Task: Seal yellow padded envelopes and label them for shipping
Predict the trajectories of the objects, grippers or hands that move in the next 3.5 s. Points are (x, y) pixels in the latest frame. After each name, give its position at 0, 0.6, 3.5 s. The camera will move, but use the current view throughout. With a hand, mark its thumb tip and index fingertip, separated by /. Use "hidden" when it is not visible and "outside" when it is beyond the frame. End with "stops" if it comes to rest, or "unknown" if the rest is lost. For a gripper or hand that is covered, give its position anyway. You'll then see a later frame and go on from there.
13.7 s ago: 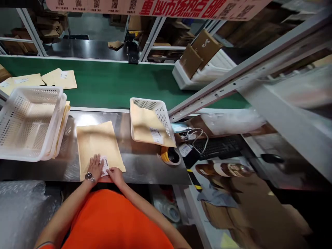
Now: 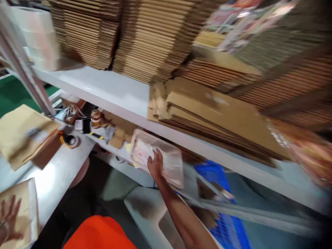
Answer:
yellow padded envelope: (13, 216) outside outside
left hand: (60, 200)/(64, 171) (26, 236)/(27, 196) outside
right hand: (151, 156)/(151, 151) (40, 209)/(35, 196) outside

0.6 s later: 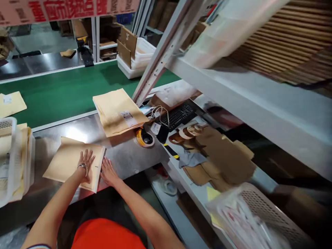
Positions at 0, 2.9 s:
yellow padded envelope: (75, 163) (76, 173)
white shipping label: (4, 167) (57, 175)
left hand: (87, 183)/(94, 156) (64, 187)/(65, 184)
right hand: (100, 173)/(99, 161) (69, 194)/(72, 185)

